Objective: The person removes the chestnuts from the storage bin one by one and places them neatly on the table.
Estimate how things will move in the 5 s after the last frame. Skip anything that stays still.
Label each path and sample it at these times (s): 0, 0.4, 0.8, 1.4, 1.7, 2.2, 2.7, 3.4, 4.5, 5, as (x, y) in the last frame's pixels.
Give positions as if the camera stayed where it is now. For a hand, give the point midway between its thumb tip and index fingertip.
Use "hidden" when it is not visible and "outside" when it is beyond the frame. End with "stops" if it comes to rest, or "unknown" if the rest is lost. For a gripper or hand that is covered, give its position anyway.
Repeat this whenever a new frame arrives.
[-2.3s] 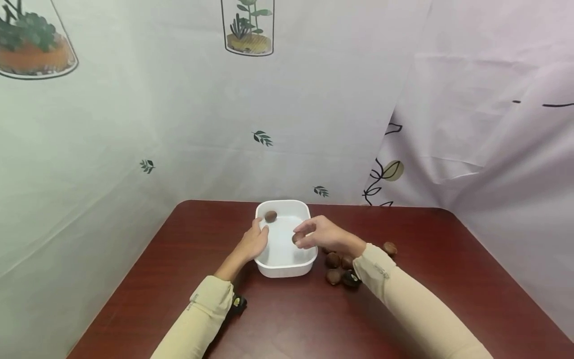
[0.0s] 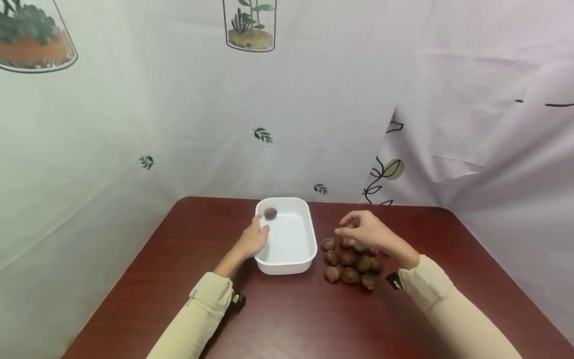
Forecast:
brown chestnut: (270, 213) (270, 213) (270, 213) (272, 216) (266, 222) (274, 216) (317, 223) (390, 276) stops
right hand: (335, 230) (290, 211) (270, 209) (263, 218) (257, 223) (263, 217) (312, 225) (389, 280) (392, 277) (398, 261)

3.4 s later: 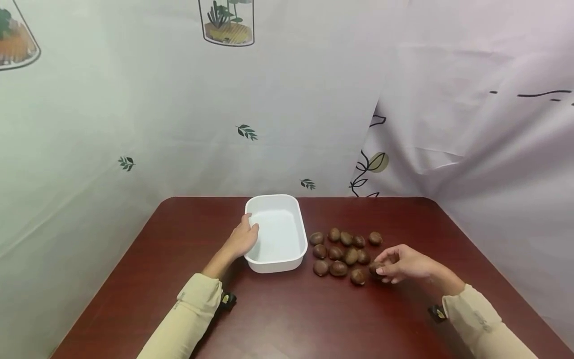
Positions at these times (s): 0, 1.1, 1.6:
right hand: (374, 273) (378, 269) (382, 254)

